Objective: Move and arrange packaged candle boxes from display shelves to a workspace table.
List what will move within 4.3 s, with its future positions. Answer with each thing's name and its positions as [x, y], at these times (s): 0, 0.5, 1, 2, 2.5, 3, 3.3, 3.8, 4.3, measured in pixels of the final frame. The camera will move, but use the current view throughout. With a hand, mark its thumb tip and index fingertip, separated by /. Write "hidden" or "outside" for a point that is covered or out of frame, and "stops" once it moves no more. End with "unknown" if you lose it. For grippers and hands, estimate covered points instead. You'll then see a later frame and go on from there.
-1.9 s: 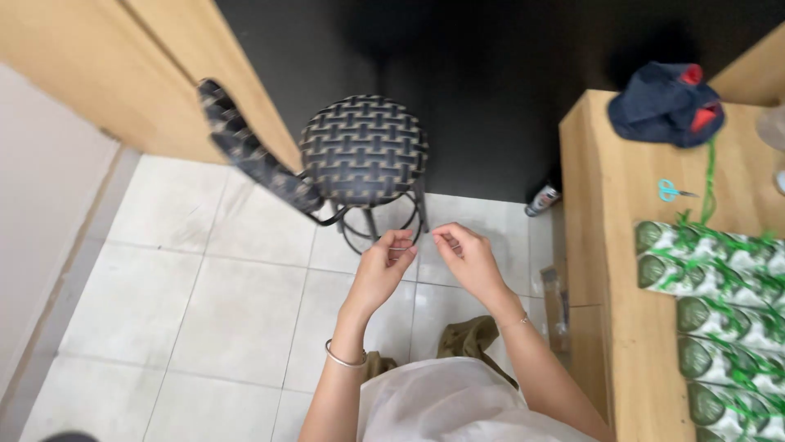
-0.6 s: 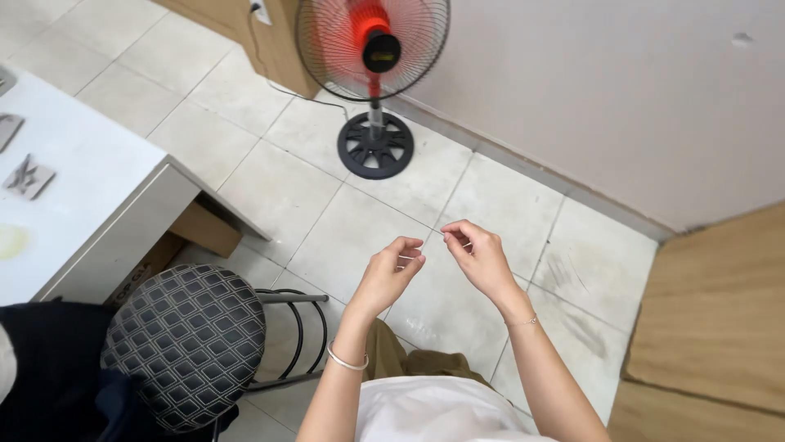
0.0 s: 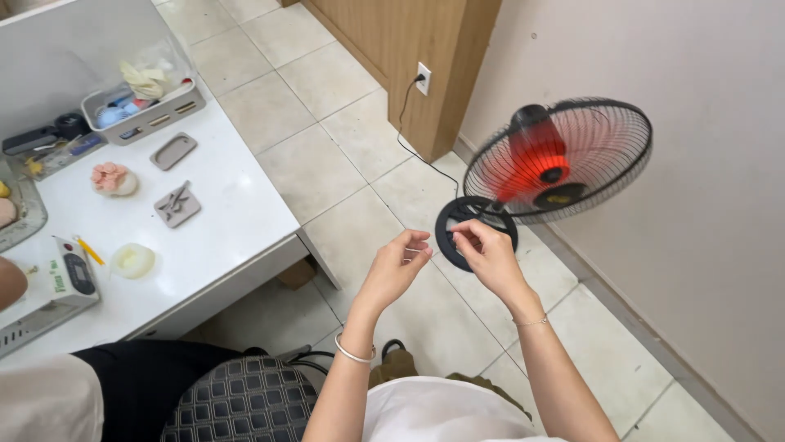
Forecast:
left hand: [429, 250]/[427, 237] [365, 118]/[353, 108] [320, 28]/[309, 25] outside outside outside outside outside outside
right hand: [456, 237]/[453, 230] [396, 98]/[394, 97] outside outside outside outside outside outside outside

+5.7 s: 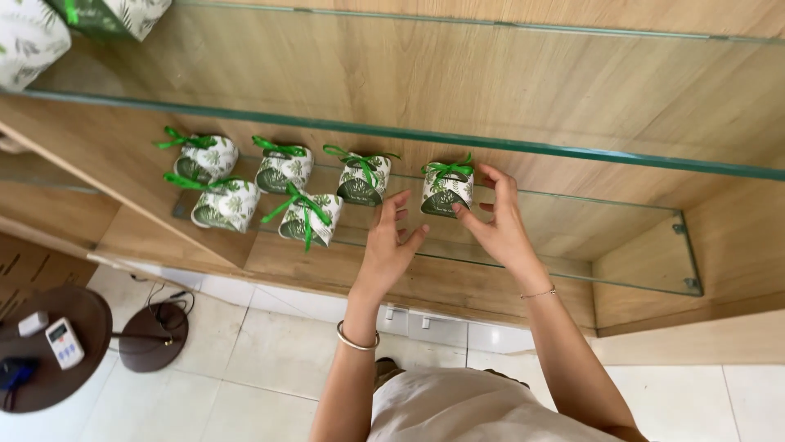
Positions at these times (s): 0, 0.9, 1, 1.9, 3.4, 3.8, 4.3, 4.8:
green and white leaf-print candle box with green ribbon: [448, 190] [449, 200] [451, 200] [473, 247] outside outside outside outside
left hand: [425, 229]/[407, 193] [447, 227]/[424, 175] [447, 229]/[425, 174] [460, 272]/[458, 207] outside outside outside outside
right hand: [455, 208]/[480, 165] [470, 187]/[475, 170] [472, 188]/[476, 174] [516, 238]/[503, 225] outside outside outside outside

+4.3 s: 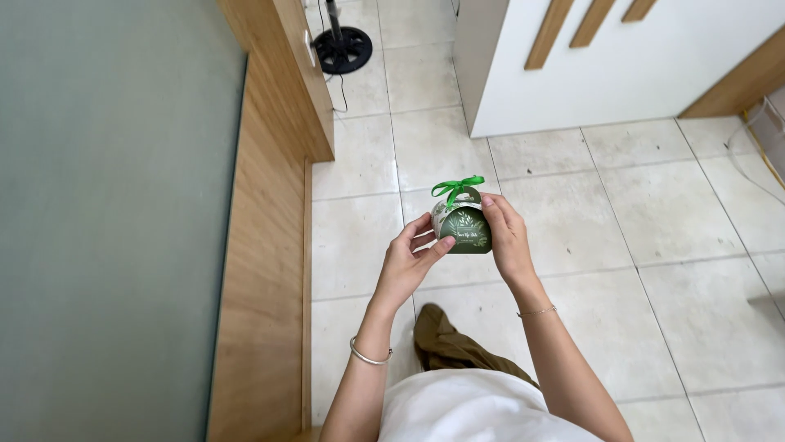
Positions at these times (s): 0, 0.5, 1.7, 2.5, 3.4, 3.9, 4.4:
green and white leaf-print candle box with green ribbon: [462, 222] [434, 60] outside outside outside outside outside
left hand: [450, 240]/[430, 214] [424, 66]/[410, 63] outside outside outside outside outside
right hand: [489, 200]/[471, 197] [453, 36]/[442, 45] outside outside outside outside outside

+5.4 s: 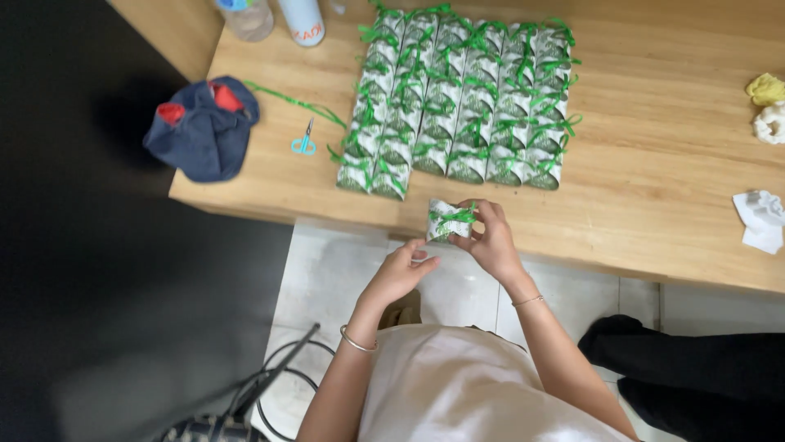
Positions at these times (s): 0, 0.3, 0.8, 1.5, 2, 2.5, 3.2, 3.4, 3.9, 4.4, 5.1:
green and white leaf-print candle box with green ribbon: [450, 221] [435, 190] [428, 185] [426, 184] [426, 184] [426, 184] [426, 184] [426, 184] hidden hidden hidden
left hand: [437, 261]/[424, 240] [424, 226]/[417, 229] [426, 227]/[414, 222] [431, 217]/[421, 227] [443, 184]/[438, 189] [442, 206]/[438, 205] [394, 412]/[385, 397] outside outside outside outside
right hand: [451, 240]/[462, 206] [436, 203]/[447, 176] [433, 202]/[443, 172] [429, 201]/[455, 157] [472, 181]/[471, 169] [464, 174]/[456, 167] [390, 356]/[374, 352] outside outside outside outside

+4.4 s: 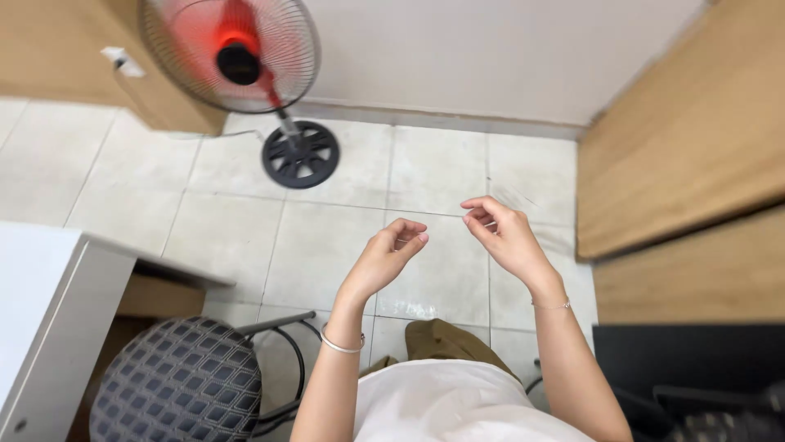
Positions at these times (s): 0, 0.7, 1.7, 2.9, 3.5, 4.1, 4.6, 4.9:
left hand: [425, 237]/[425, 231] [179, 141]/[170, 137] outside outside outside outside outside outside
right hand: [466, 219]/[463, 208] [210, 112]/[205, 107] outside outside outside outside outside outside

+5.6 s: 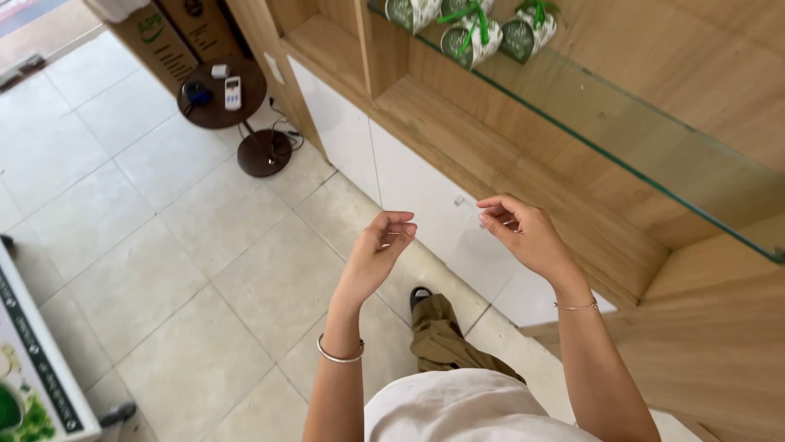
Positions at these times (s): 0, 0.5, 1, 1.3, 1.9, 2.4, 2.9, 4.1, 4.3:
green and white leaf-print candle box with long-tailed green ribbon: [471, 39] [471, 39] [471, 39] [471, 36] [473, 52] [473, 64] [520, 191] outside outside
left hand: [410, 231]/[410, 219] [431, 84]/[423, 60] [459, 47]/outside [459, 50]/[474, 3] [456, 64]/[468, 26] [451, 65]/[467, 42] [489, 171]/[517, 169] outside outside
right hand: [482, 218]/[480, 208] [478, 89]/[498, 47] [466, 66]/[504, 20] [466, 60]/[497, 20] [462, 73]/[500, 33] [461, 73]/[503, 58] [505, 196]/[546, 204] outside outside

